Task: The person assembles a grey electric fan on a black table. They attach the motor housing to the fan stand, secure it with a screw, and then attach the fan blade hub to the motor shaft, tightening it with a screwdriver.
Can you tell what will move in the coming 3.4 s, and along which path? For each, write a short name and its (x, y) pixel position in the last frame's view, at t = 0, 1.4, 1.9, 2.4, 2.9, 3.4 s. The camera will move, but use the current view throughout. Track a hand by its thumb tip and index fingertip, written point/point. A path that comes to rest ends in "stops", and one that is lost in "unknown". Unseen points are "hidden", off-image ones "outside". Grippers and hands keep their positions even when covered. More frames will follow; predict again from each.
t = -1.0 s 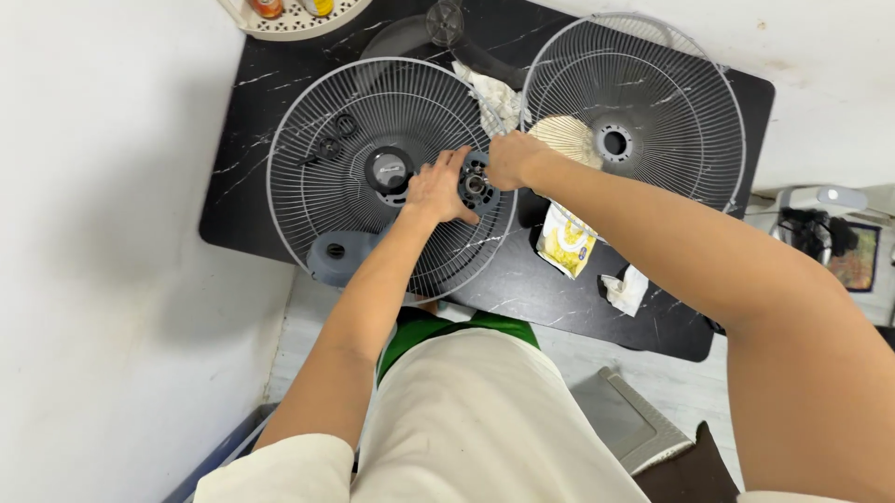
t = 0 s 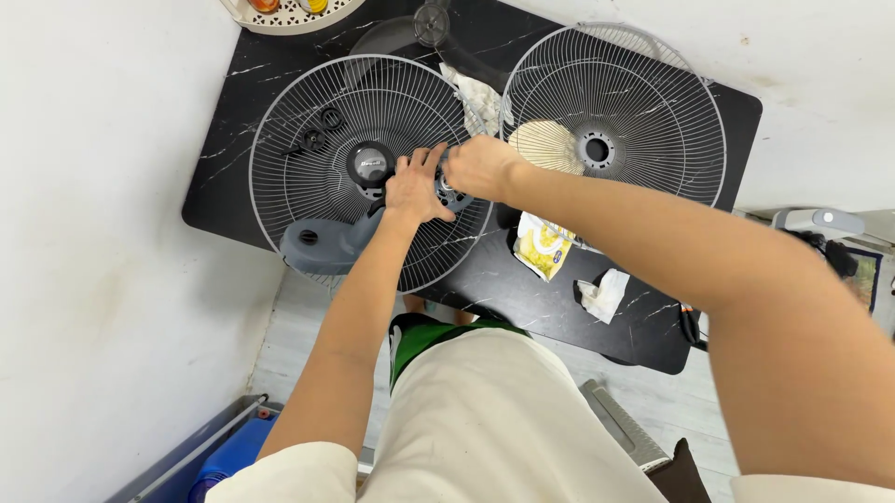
screwdriver: (447, 173) (453, 173) (488, 187) (489, 189) (488, 186) (471, 183)
right hand: (472, 178)/(468, 164) (467, 180)/(467, 166) (493, 190)/(503, 180) (490, 193)/(506, 184) (493, 189)/(502, 180) (499, 187)/(505, 177)

